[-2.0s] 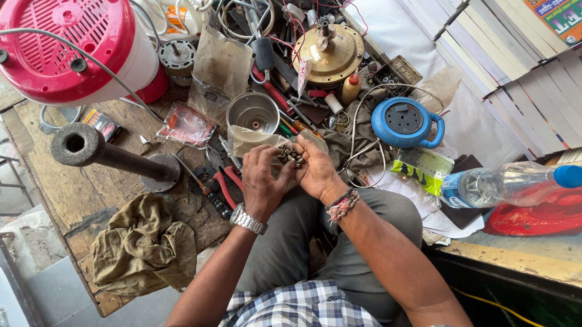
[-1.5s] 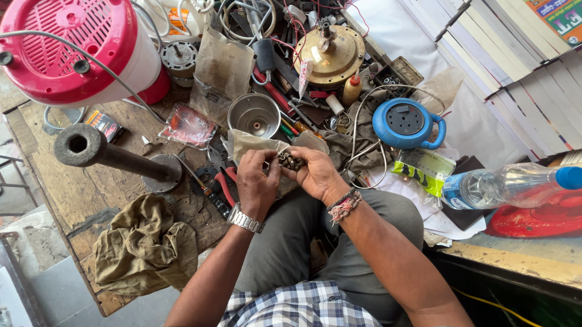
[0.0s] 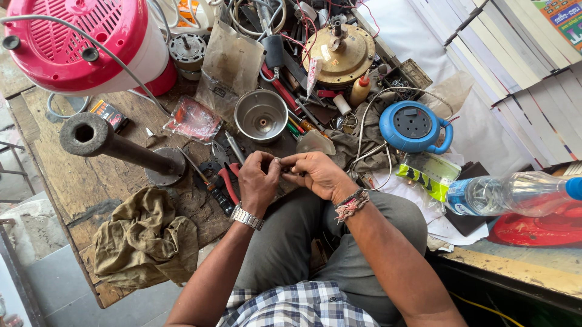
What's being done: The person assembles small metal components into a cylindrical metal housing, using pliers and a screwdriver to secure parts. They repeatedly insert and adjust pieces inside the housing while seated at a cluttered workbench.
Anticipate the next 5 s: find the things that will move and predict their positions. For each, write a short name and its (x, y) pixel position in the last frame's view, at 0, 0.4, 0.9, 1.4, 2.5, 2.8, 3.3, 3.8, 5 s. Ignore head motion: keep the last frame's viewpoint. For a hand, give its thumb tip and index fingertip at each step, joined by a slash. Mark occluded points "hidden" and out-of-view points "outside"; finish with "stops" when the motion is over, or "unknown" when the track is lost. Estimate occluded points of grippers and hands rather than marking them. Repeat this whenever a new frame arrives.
clear plastic bag of small metal parts: (289, 177) (289, 177) (289, 177) (290, 178) (264, 168) (266, 178) stops
left hand: (277, 159)/(272, 161) (279, 161)/(274, 161) (281, 162)/(278, 162) (280, 162)/(277, 162) (212, 178)/(209, 175) (226, 175)/(215, 181) (246, 151)/(239, 150) (272, 168)/(276, 166) (266, 187)/(265, 183)
right hand: (292, 164)/(281, 161) (294, 167)/(283, 160) (296, 166)/(286, 158) (295, 163)/(285, 155) (279, 188)/(278, 179) (284, 199)/(280, 188) (285, 193)/(283, 181) (277, 174)/(277, 163) (282, 166)/(284, 158)

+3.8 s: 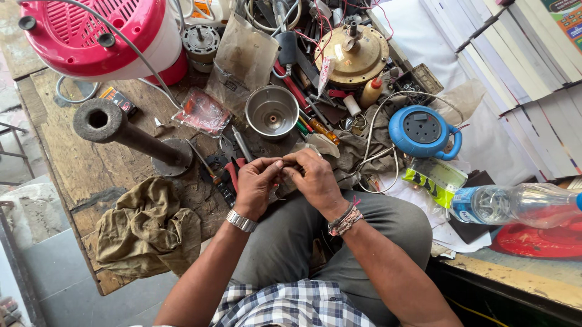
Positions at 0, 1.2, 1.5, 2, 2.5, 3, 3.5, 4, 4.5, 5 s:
metal mixer blade on shaft: hidden (275, 176) (282, 163) (286, 162) stops
left hand: (279, 162)/(283, 160) (272, 182)/(271, 177) (277, 172)/(279, 162) (283, 172)/(284, 162) stops

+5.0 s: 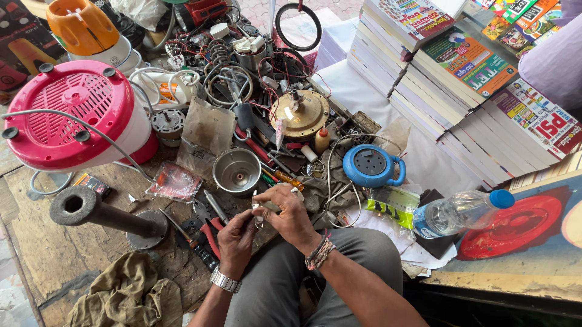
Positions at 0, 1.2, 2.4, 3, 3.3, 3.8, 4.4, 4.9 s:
metal mixer blade on shaft: (257, 210) (252, 210) (256, 223) (248, 219) (244, 214) (249, 210) (283, 175) (249, 209)
small red plastic sleeve: hidden hidden hidden hidden hidden hidden (276, 177) (247, 215)
left hand: (257, 222)/(255, 211) (256, 221)/(254, 213) (251, 237)/(251, 219) (244, 224)/(247, 216) (246, 220)/(249, 217) (249, 218)/(253, 211) (238, 210)/(237, 202) (235, 212)/(248, 201)
right hand: (255, 212)/(257, 199) (256, 213)/(255, 205) (254, 233)/(253, 230) (253, 229)/(252, 222) (253, 219)/(251, 209) (256, 220)/(253, 207) (286, 184)/(286, 168) (257, 217)/(250, 205)

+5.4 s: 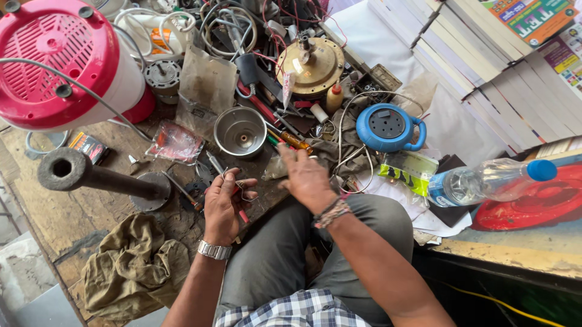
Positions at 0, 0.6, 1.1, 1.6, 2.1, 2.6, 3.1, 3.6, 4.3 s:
clear plastic bag of small metal parts: (276, 168) (254, 206) (273, 154) (276, 159) stops
red-handled pliers: (214, 186) (214, 186) (214, 186) (211, 196) (200, 183) (277, 171) (266, 180) stops
metal mixer blade on shaft: (240, 190) (214, 187) (192, 196) (204, 205) (191, 205) (222, 170) (238, 166) (235, 162) (232, 166)
left hand: (227, 176)/(238, 171) (200, 178)/(212, 174) (183, 184)/(192, 187) (195, 194)/(204, 199) (167, 186)/(185, 190) (202, 145)/(223, 158) (209, 136)/(232, 146) (210, 139)/(233, 148) (212, 144)/(233, 157)
right hand: (283, 189)/(285, 147) (269, 199)/(258, 201) (260, 190)/(249, 179) (237, 210)/(233, 195) (222, 199)/(228, 202) (279, 208)/(276, 193) (287, 204)/(277, 180) (285, 207)/(277, 185) (282, 199)/(282, 188)

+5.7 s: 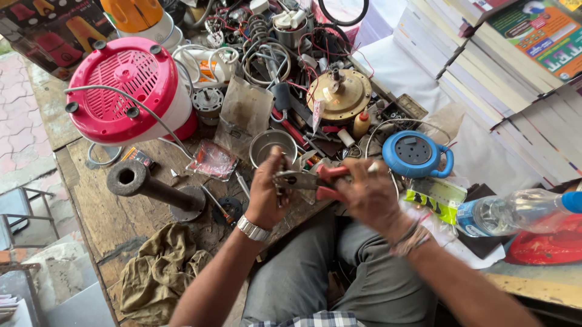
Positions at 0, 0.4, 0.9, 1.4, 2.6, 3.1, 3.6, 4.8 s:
steel mixer jar with black base: (274, 149) (274, 149) (274, 149) (274, 149) (274, 149) (274, 149) (274, 149) (303, 172)
red-handled pliers: (318, 182) (318, 177) (289, 187) (254, 212) (280, 203) stops
metal mixer blade on shaft: (283, 180) (284, 171) (251, 188) (230, 199) (296, 183) (302, 183) (299, 179) (304, 169)
small red plastic sleeve: hidden hidden hidden hidden (292, 182) (290, 183) hidden (204, 182)
left hand: (273, 149)/(287, 167) (271, 140)/(290, 160) (232, 165)/(251, 178) (222, 198)/(222, 189) (286, 188)/(290, 179) (283, 194)/(278, 173) (274, 184)/(278, 183) (293, 198)/(288, 192)
right hand: (333, 189)/(333, 178) (339, 195)/(331, 182) (313, 209)/(301, 197) (280, 226)/(270, 219) (303, 183)/(300, 177) (308, 183)/(305, 176) (313, 178)/(309, 171) (310, 179)/(309, 170)

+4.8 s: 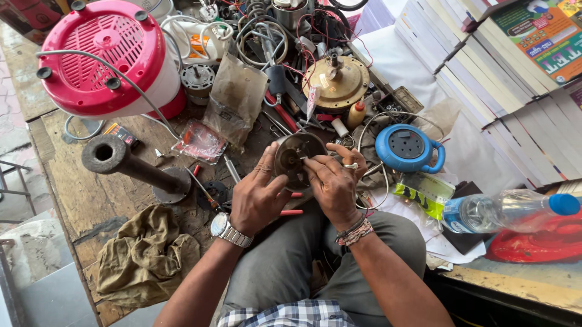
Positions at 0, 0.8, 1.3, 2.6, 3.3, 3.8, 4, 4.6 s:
steel mixer jar with black base: (299, 161) (296, 166) (285, 159) (288, 186) (294, 180) (244, 148) (222, 157) (231, 158)
metal mixer blade on shaft: (301, 158) (297, 161) (285, 159) (301, 179) (316, 167) (309, 177) (303, 178) (287, 179)
left hand: (288, 188)/(284, 181) (285, 194)/(283, 189) (277, 190)/(272, 177) (293, 217)/(281, 188) (285, 198)/(285, 158) (244, 176)/(218, 146) (196, 174)/(210, 152) (206, 177)/(220, 152)
right hand: (306, 169)/(306, 159) (301, 177)/(299, 167) (324, 160)/(325, 151) (295, 182)/(304, 168) (316, 162)/(320, 151) (305, 181)/(307, 164) (288, 192)/(287, 173) (300, 184)/(301, 174)

